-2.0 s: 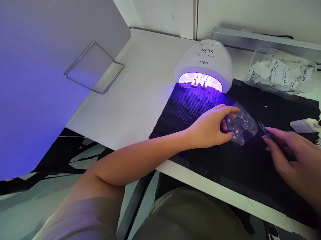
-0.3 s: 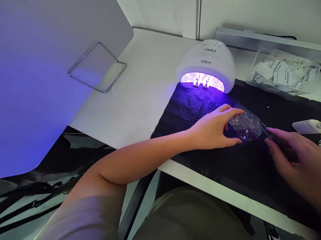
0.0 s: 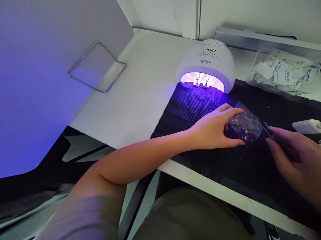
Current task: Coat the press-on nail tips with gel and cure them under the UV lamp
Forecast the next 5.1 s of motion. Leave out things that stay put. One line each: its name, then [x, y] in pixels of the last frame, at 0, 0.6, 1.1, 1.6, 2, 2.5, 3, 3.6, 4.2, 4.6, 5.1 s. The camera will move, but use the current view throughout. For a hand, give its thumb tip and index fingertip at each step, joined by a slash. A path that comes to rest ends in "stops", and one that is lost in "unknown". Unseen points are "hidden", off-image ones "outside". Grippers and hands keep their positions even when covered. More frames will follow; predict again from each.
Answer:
left hand: [242, 143]/[245, 115] [245, 145]/[245, 114] [238, 137]/[244, 114] [229, 131]/[244, 112] [227, 130]/[246, 112] [227, 129]/[245, 109] stops

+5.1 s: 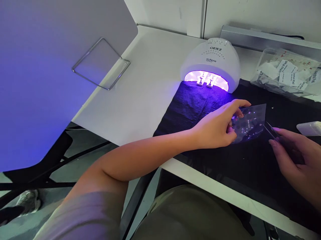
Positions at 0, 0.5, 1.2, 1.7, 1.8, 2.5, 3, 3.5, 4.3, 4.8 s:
clear nail sticker sheet: [249, 123] [247, 123] [241, 126] [238, 128] [238, 128] [248, 129] [253, 129] [256, 134] stops
metal tweezers: [281, 140] [280, 142] [279, 141] [279, 141] [279, 141] [281, 142] [285, 142] [293, 147] [292, 154] [291, 154]
left hand: [230, 130]/[249, 108] [233, 129]/[248, 107] [232, 128]/[245, 111] [233, 135]/[242, 109] [234, 139]/[242, 111] [238, 133]/[243, 121] [239, 130]/[248, 122] [240, 131]/[252, 126] [240, 133]/[255, 124] [240, 132]/[255, 121]
right hand: [271, 144]/[271, 130] [273, 145]/[271, 137] [270, 145]/[271, 135] [271, 146]/[271, 136] [271, 146]/[271, 136] [271, 145]/[271, 136] [273, 145]/[276, 135] [276, 146]/[278, 136] [273, 147]/[275, 139] [274, 149]/[274, 142]

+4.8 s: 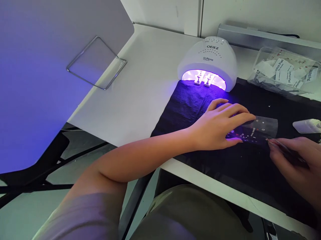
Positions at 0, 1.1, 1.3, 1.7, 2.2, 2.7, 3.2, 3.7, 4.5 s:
clear nail sticker sheet: [254, 130] [257, 126] [257, 126] [258, 126] [260, 127] [262, 126] [263, 126] [263, 128] [262, 130]
left hand: [237, 131]/[252, 119] [230, 136]/[250, 106] [229, 137]/[251, 106] [232, 133]/[249, 105] [238, 128]/[251, 109] [239, 126]/[250, 114] stops

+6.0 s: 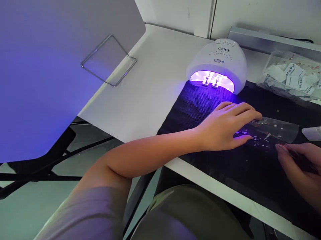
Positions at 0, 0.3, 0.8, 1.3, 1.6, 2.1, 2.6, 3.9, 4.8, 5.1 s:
left hand: [245, 129]/[259, 120] [244, 129]/[258, 119] [244, 128]/[257, 120] [245, 129]/[257, 122] [245, 129]/[256, 124] [244, 129]/[256, 121] [244, 129]/[253, 126] [243, 132]/[259, 117] stops

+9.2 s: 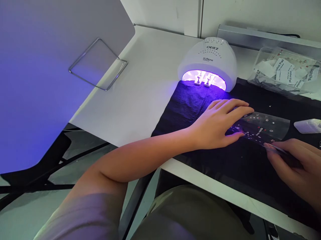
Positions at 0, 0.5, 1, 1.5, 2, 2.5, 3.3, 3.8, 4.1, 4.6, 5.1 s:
left hand: [237, 127]/[251, 111] [237, 126]/[252, 111] [238, 127]/[256, 111] [234, 127]/[257, 111] [229, 130]/[262, 108] [230, 129]/[263, 106] [234, 127]/[260, 106] [235, 127]/[258, 106] [237, 127]/[257, 108] [237, 127]/[253, 111] [237, 129]/[254, 111]

